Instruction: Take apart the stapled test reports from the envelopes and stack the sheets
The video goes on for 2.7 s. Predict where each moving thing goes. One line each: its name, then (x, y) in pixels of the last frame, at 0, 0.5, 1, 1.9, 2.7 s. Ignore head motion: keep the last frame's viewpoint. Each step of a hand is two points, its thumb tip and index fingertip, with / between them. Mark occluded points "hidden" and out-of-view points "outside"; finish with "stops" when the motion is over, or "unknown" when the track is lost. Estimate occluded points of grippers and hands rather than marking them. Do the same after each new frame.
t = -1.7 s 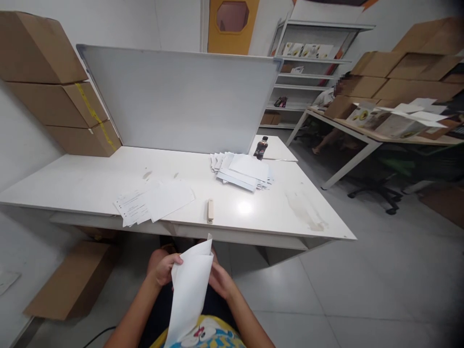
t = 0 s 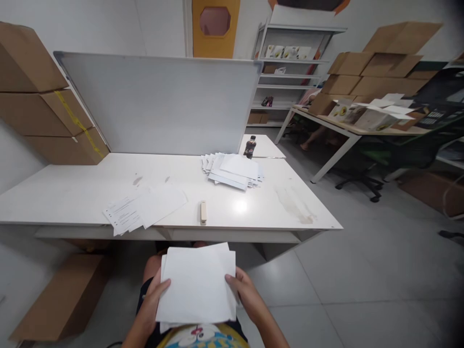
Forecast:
bunch of white report sheets: (197, 284) (216, 228) (245, 211) stops
left hand: (172, 278)/(169, 261) (191, 231)/(189, 218) (222, 212)/(221, 200) (224, 210)/(224, 203) (225, 216)/(224, 210)
right hand: (226, 274)/(221, 266) (241, 226)/(237, 225) (265, 212)/(265, 211) (268, 211)/(267, 209) (269, 216)/(270, 214)

